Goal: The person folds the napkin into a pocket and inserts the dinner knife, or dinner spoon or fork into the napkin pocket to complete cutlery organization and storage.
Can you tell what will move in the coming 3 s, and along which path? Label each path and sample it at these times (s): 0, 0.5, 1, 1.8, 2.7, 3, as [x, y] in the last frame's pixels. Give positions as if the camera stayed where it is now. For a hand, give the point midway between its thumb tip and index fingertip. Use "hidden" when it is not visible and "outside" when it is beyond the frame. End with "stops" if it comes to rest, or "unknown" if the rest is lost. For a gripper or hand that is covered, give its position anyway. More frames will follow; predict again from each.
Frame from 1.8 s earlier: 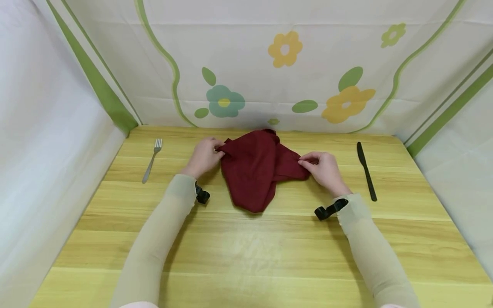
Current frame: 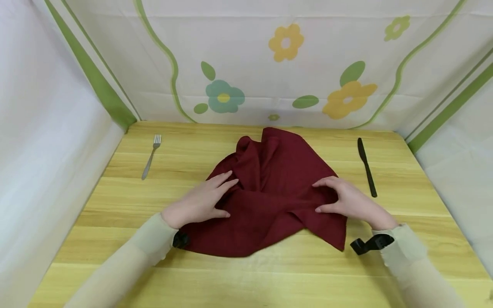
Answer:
dark red cloth napkin: [267, 195] [267, 207] [268, 206] [265, 211] stops
left hand: [233, 200] [215, 212] [228, 175] [209, 172] [193, 133] [188, 123]
right hand: [316, 201] [320, 223] [305, 165] [318, 173] [329, 144] [329, 132]

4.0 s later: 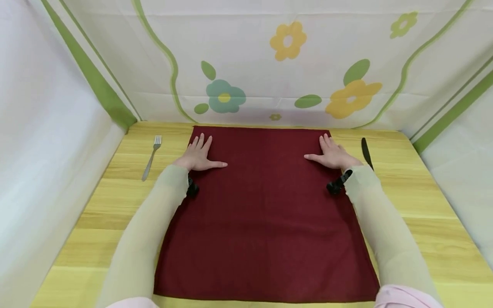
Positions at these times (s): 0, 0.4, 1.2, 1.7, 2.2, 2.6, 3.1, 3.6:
left hand: [216, 149] [217, 147] [216, 214] [215, 233] [205, 239] [200, 243] [203, 195] [199, 131]
right hand: [315, 146] [315, 144] [312, 211] [313, 238] [330, 239] [344, 250] [346, 198] [339, 140]

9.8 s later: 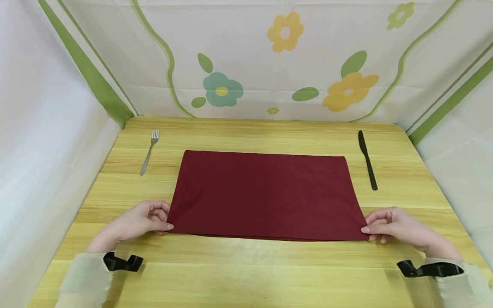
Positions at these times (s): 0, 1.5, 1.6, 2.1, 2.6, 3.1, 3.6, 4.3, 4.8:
dark red cloth napkin: [266, 195] [266, 197] [266, 197] [267, 197] [266, 193] [265, 180] stops
left hand: [169, 225] [184, 151] [185, 151] [187, 151] [187, 146] [186, 138] [187, 142] [187, 196] [190, 195]
right hand: [369, 231] [347, 162] [346, 160] [344, 161] [342, 155] [341, 141] [345, 147] [355, 199] [351, 198]

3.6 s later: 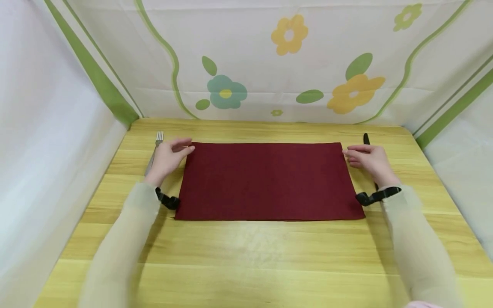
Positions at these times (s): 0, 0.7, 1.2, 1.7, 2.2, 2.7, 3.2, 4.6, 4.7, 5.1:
left hand: [191, 144] [190, 198] [193, 197] [197, 198] [190, 196] [242, 161] [303, 147] [341, 147] [340, 147] [330, 143]
right hand: [350, 149] [360, 203] [356, 202] [345, 203] [338, 205] [351, 203] [357, 218] [355, 219] [355, 219] [355, 223]

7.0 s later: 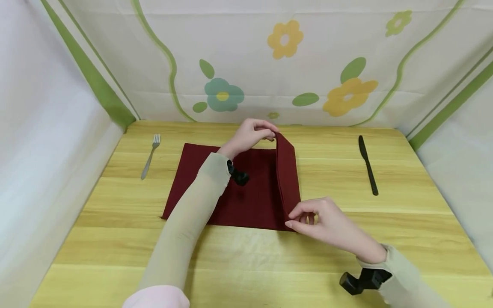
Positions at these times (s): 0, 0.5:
right hand: [290, 227] [273, 227]

